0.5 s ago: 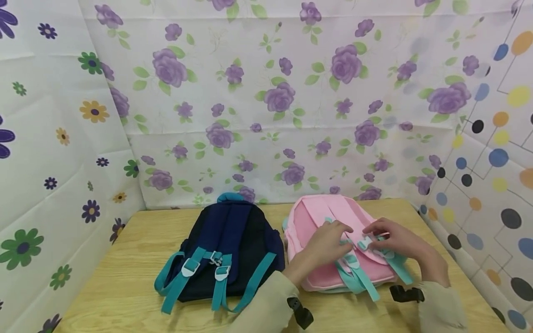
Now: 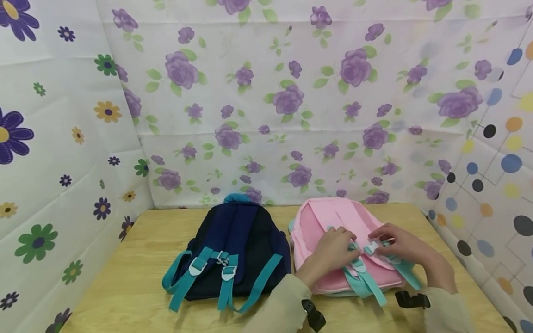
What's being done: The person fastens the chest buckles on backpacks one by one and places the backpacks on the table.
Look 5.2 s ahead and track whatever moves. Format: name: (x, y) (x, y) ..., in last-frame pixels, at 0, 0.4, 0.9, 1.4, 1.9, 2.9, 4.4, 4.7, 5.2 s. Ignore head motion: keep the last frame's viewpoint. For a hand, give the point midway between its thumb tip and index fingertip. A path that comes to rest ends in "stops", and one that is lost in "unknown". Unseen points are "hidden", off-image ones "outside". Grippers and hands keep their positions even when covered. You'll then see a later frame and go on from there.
left hand: (353, 243) (351, 246) (348, 244) (340, 245) (332, 244) (326, 246) (325, 242) (329, 241) (329, 237)
right hand: (364, 242) (364, 244) (364, 246) (363, 245) (364, 245) (351, 249) (351, 238) (347, 236) (343, 237)

